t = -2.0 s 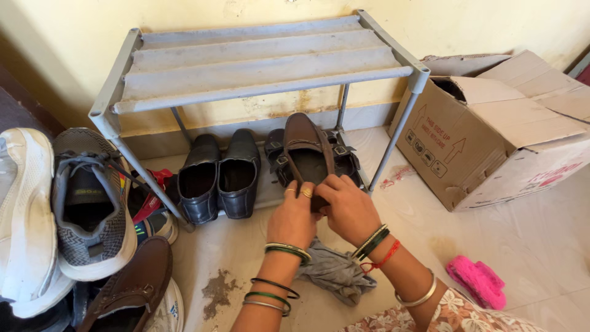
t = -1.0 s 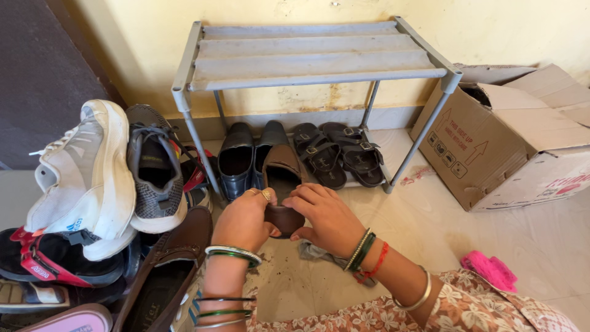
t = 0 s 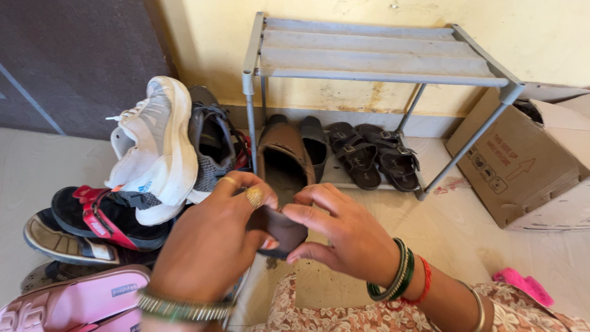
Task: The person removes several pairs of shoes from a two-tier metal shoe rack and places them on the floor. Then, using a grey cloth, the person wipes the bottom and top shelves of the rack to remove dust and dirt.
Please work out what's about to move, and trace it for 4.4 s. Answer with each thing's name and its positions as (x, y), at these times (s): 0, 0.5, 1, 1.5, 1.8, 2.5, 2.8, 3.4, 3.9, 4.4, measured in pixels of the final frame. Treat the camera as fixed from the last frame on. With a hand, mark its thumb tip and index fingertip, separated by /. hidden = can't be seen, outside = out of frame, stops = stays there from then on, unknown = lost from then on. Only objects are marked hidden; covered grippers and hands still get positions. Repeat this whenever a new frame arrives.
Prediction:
brown leather loafer: (283, 177) (171, 133) (51, 184) (23, 232) (90, 239) (85, 272) stops
white sneaker: (157, 146) (157, 146) (157, 146) (157, 146) (157, 146) (181, 174) (180, 177) (20, 183) (89, 199) (89, 200)
grey knit sneaker with red logo: (212, 138) (212, 138) (212, 138) (212, 138) (212, 138) (228, 155) (231, 153) (215, 150) (199, 160) (184, 169)
left hand: (267, 236)/(267, 202) (175, 245)/(166, 213) (116, 277)/(89, 254) (107, 298)/(75, 288) (166, 269)/(151, 263) (205, 213)/(171, 211) (204, 204)/(181, 191) (89, 219)/(45, 222) (136, 213)/(100, 209) (149, 217)/(117, 229)
right hand: (290, 266)/(287, 211) (211, 246)/(175, 206) (159, 256)/(107, 233) (154, 273)/(100, 267) (195, 261)/(160, 242) (247, 223)/(245, 174) (252, 207)/(249, 185) (250, 204)/(246, 183) (231, 213)/(227, 191) (218, 249)/(190, 215)

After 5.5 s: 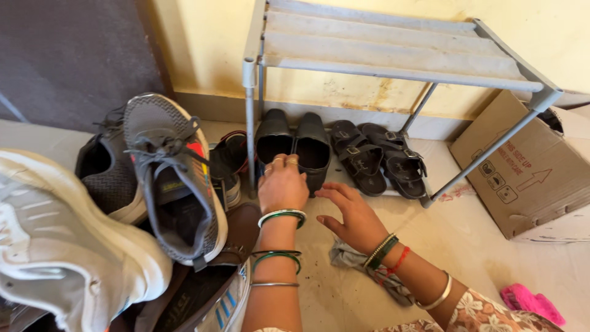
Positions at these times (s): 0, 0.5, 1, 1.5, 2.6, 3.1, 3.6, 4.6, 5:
black leather slip-on shoe: (274, 140) (278, 137) (276, 137) (273, 142) (297, 174) outside outside (26, 157) (37, 153)
left hand: (304, 177)/(295, 158) (301, 172)/(286, 146) (288, 181)/(286, 170) (284, 180)/(284, 168) (304, 232)/(303, 184) (109, 328)/(68, 284) (99, 241)/(79, 220) (156, 203)/(124, 181) (160, 207)/(127, 182)
right hand: (319, 221)/(317, 192) (309, 217)/(309, 176) (309, 216)/(312, 169) (311, 211)/(309, 168) (317, 241)/(326, 155) (156, 313)/(114, 182) (131, 243)/(80, 178) (166, 284)/(194, 213) (184, 266)/(223, 228)

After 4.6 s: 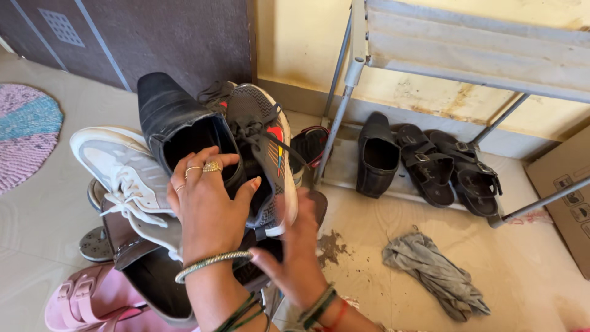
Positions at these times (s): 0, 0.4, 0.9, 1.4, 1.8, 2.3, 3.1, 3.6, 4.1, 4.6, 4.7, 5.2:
black sandal with red straps: (310, 146) (310, 146) (310, 146) (310, 146) (318, 145) (312, 132) (310, 134) (308, 140) (309, 134) (307, 131) (306, 132) (304, 126)
right hand: (252, 255)/(282, 197) (268, 243)/(295, 215) (257, 244)/(283, 203) (284, 204)/(305, 184) (303, 141)/(279, 155) (296, 133)/(290, 149) (297, 168)/(293, 150) (296, 189)/(299, 172) (291, 153)/(308, 147) (294, 140)/(317, 149) (290, 146)/(317, 147) (294, 153)/(312, 141)

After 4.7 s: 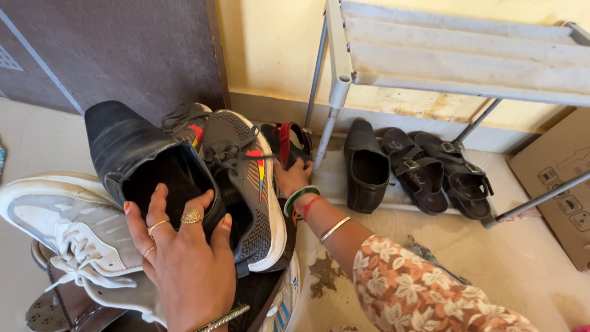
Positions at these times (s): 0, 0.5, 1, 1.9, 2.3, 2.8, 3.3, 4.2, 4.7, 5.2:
black leather slip-on shoe: (152, 168) (154, 167) (155, 163) (157, 164) (157, 163) (154, 166) (166, 165) (149, 174) (150, 170) (150, 166)
black sandal with red straps: (288, 144) (285, 138) (276, 138) (279, 137) (287, 136) (274, 145) (278, 153) stops
brown leather loafer: (263, 288) (263, 288) (263, 288) (263, 288) (263, 288) (263, 288) (263, 288) (249, 274) (243, 257) (238, 254)
left hand: (230, 222)/(210, 199) (231, 224)/(214, 196) (226, 227)/(210, 198) (230, 234)/(214, 204) (230, 232)/(212, 203) (224, 232)/(206, 205) (236, 224)/(219, 198) (228, 230)/(212, 192) (220, 225)/(212, 190) (214, 226)/(210, 192)
right hand: (272, 160)/(300, 157) (277, 167)/(294, 152) (275, 169)/(285, 150) (290, 165)/(295, 150) (292, 162)/(298, 149) (277, 174)/(281, 165) (325, 223)/(332, 213) (222, 291)/(287, 256) (210, 278)/(276, 246) (206, 261)/(268, 240)

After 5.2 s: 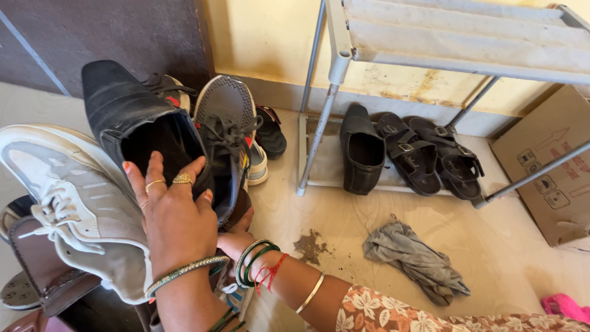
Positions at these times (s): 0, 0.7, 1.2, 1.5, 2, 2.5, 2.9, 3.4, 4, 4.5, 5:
black leather slip-on shoe: (143, 129) (138, 133) (139, 135) (157, 161) stops
black leather slip-on shoe: (362, 149) (362, 149) (362, 149) (362, 149) (362, 149) (362, 149) (362, 149) (368, 151) (367, 162) (385, 194) (380, 223)
grey cloth: (415, 260) (415, 260) (415, 260) (415, 260) (402, 245) (410, 231) (438, 241) (451, 258) stops
brown leather loafer: (230, 226) (228, 221) (243, 240) stops
left hand: (208, 196)/(203, 163) (206, 198)/(196, 164) (223, 193)/(192, 159) (261, 177)/(221, 139) (358, 198)/(347, 156) (357, 205)/(351, 166) (374, 206)/(372, 173) (376, 207)/(378, 175) (365, 202)/(369, 188) (409, 241)/(402, 216) (428, 289)/(407, 261)
right hand: (199, 235)/(259, 217) (202, 241)/(253, 214) (318, 217)/(319, 197) (358, 227)/(352, 209) (404, 274)/(387, 240) (399, 247)/(389, 227) (437, 250)/(419, 238) (460, 235)/(444, 226) (410, 224)/(412, 195) (405, 244)/(400, 211) (436, 293)/(410, 247)

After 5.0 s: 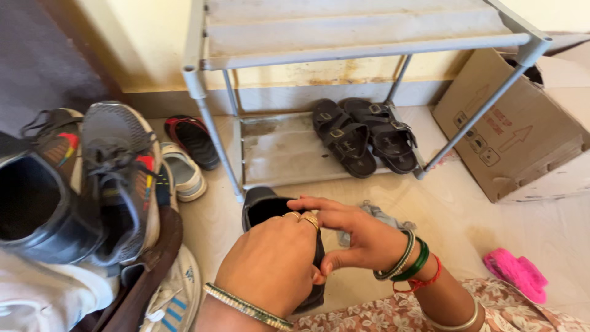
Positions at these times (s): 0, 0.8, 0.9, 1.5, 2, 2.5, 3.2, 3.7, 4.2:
black leather slip-on shoe: (272, 217) (169, 201) (168, 185) (193, 190) (202, 206) (201, 205) (217, 225) stops
left hand: (317, 274)/(300, 250) (200, 247)/(187, 216) (198, 230)/(186, 202) (228, 247)/(227, 228) (235, 247)/(228, 233) (247, 237)/(240, 217) (329, 201)/(320, 179) (341, 216)/(330, 181) (348, 214)/(329, 181)
right hand: (325, 277)/(305, 235) (200, 268)/(194, 205) (196, 251)/(193, 195) (232, 250)/(226, 224) (240, 282)/(234, 265) (236, 297)/(224, 276) (343, 205)/(344, 188) (352, 199)/(350, 158) (348, 186)/(346, 176)

